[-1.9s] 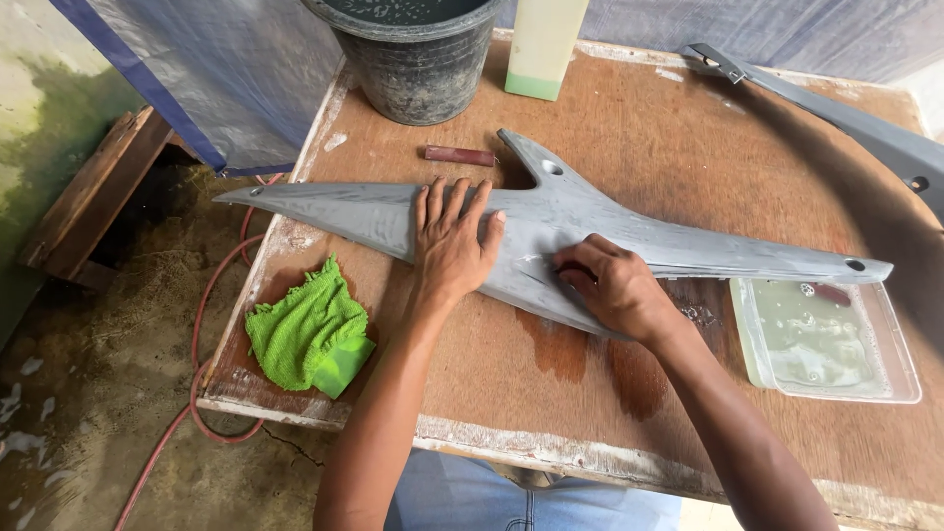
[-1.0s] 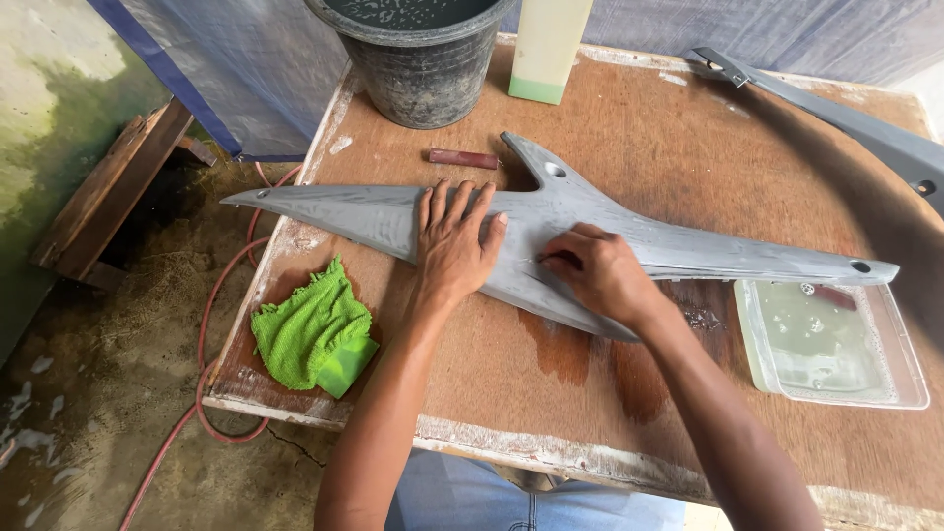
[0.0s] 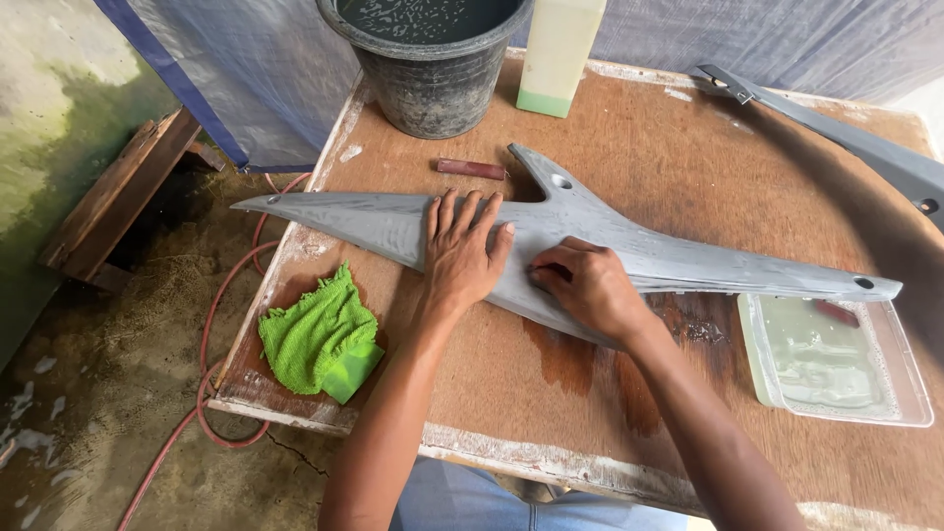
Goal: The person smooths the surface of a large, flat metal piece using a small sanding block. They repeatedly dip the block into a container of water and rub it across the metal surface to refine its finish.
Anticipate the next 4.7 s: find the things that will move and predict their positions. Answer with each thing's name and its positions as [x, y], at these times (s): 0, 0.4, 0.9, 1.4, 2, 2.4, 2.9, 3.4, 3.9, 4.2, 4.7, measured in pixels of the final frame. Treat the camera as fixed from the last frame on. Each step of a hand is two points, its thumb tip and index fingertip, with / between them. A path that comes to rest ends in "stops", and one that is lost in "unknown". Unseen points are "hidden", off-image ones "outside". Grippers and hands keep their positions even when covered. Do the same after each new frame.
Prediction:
small dark red sanding block: [549, 274] [545, 271] [542, 271] [542, 270] [551, 271] [546, 275] [552, 271] [562, 273] [561, 274] [584, 283] [583, 285]
right hand: [539, 277]/[537, 267] [538, 272]/[532, 263] [534, 272]/[530, 263] [537, 273]/[530, 265] [545, 272]/[539, 263] [537, 276]/[532, 266] [544, 273]/[536, 265] [548, 274]/[546, 264] [550, 274]/[547, 266] [574, 284]/[568, 274] [575, 287]/[567, 278]

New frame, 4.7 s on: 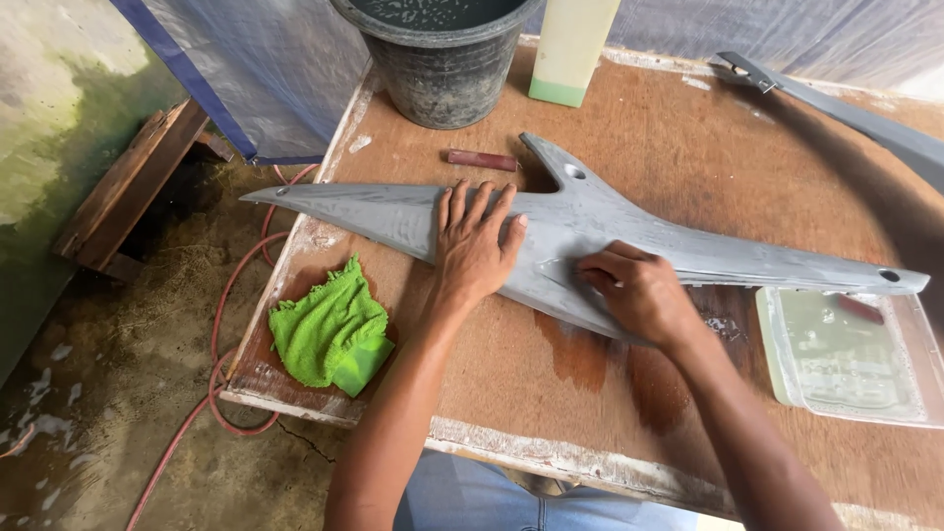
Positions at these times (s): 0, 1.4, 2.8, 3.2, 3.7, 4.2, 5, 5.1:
small dark red sanding block: [596, 276] [565, 265] [600, 282] [587, 275] [573, 271] [568, 275] [569, 278] [559, 277]
right hand: [588, 278]/[580, 269] [558, 265]/[551, 261] [594, 277]/[587, 272] [581, 276]/[574, 271] [564, 270]/[558, 267] [560, 273]/[555, 269] [560, 278]/[555, 276] [555, 276]/[548, 272]

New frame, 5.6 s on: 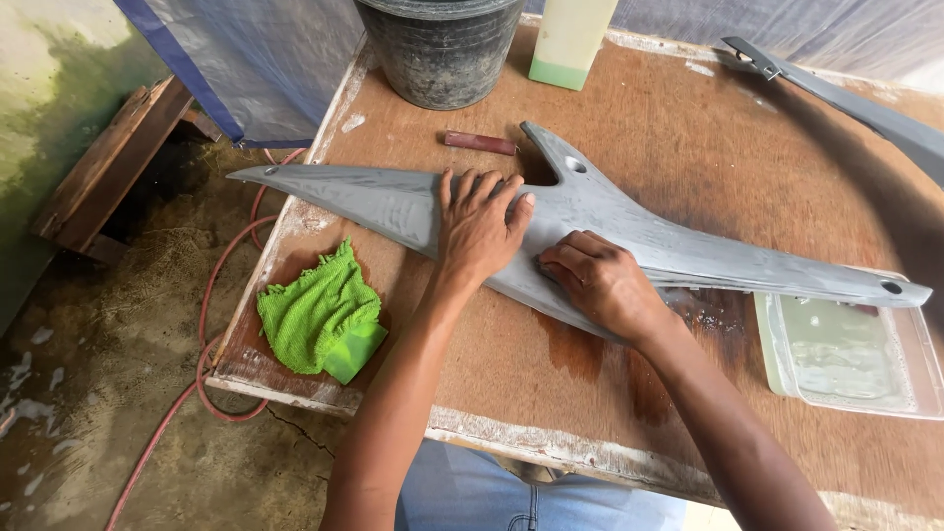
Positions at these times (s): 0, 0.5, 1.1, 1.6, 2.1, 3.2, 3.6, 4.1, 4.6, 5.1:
right hand: [551, 267]/[546, 262] [550, 264]/[545, 263] [555, 270]/[550, 266] [554, 268]/[550, 263] [546, 266]/[537, 260] [563, 276]/[559, 269] [562, 272]/[555, 269] [560, 274]/[554, 267] [568, 277]/[559, 272] [551, 267]/[543, 262]

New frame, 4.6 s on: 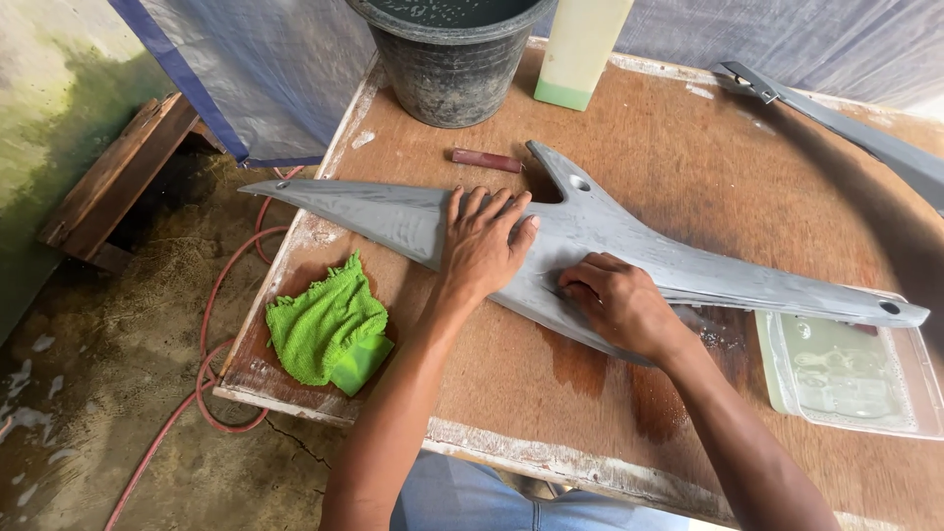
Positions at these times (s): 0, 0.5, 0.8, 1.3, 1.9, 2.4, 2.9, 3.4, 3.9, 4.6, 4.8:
small dark red sanding block: [577, 288] [557, 279] [573, 283] [577, 284] [558, 275] [552, 274] [549, 273] [544, 274] [543, 274] [580, 286] [545, 275]
right hand: [572, 291]/[563, 285] [555, 281]/[548, 276] [569, 287]/[560, 282] [573, 288]/[565, 282] [556, 277]/[545, 272] [548, 277]/[539, 268] [547, 276]/[537, 268] [540, 275]/[533, 270] [539, 276]/[532, 270] [575, 289]/[565, 284] [541, 278]/[535, 270]

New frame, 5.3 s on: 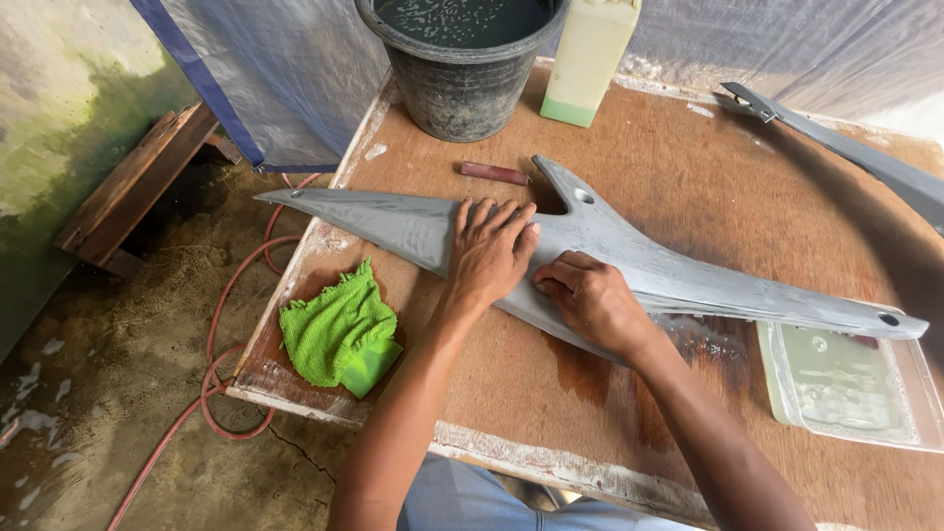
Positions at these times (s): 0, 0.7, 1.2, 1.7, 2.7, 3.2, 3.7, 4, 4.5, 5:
small dark red sanding block: [549, 283] [583, 296] [574, 293] [570, 291] [616, 318] [580, 296] [578, 293] [625, 326] [712, 329] [794, 354]
right hand: [549, 285]/[538, 280] [579, 300]/[568, 293] [571, 297]/[561, 291] [566, 295]/[559, 289] [609, 324]/[598, 316] [570, 302]/[560, 295] [572, 300]/[562, 292] [617, 327]/[603, 319] [696, 332]/[702, 320] [789, 355]/[780, 355]

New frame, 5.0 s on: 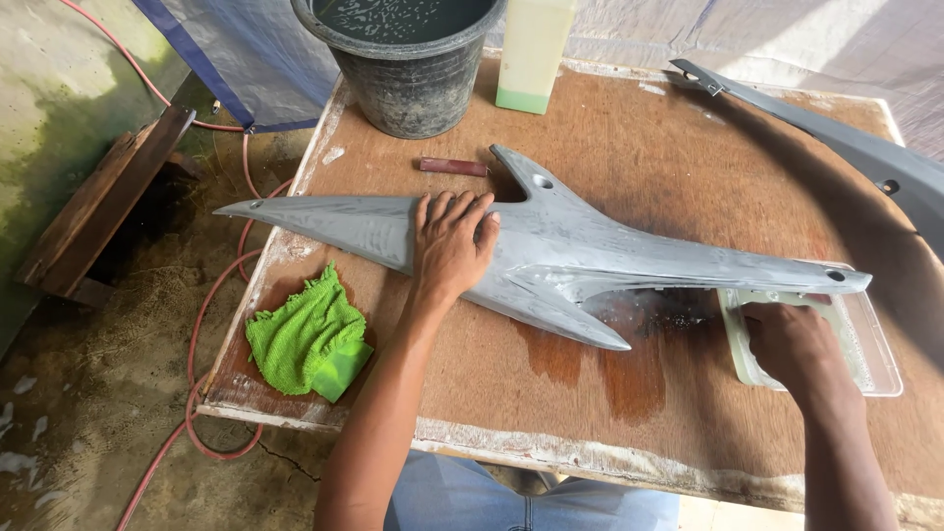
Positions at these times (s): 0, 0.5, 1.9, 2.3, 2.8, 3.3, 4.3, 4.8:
small dark red sanding block: [755, 320] [778, 299] [569, 287] [535, 278] [524, 274] stops
right hand: [751, 322]/[743, 323] [778, 299]/[772, 291] [563, 286]/[552, 285] [532, 277]/[525, 273] [524, 279]/[519, 277] [533, 279]/[527, 277] [535, 276]/[529, 276] [534, 274]/[521, 275]

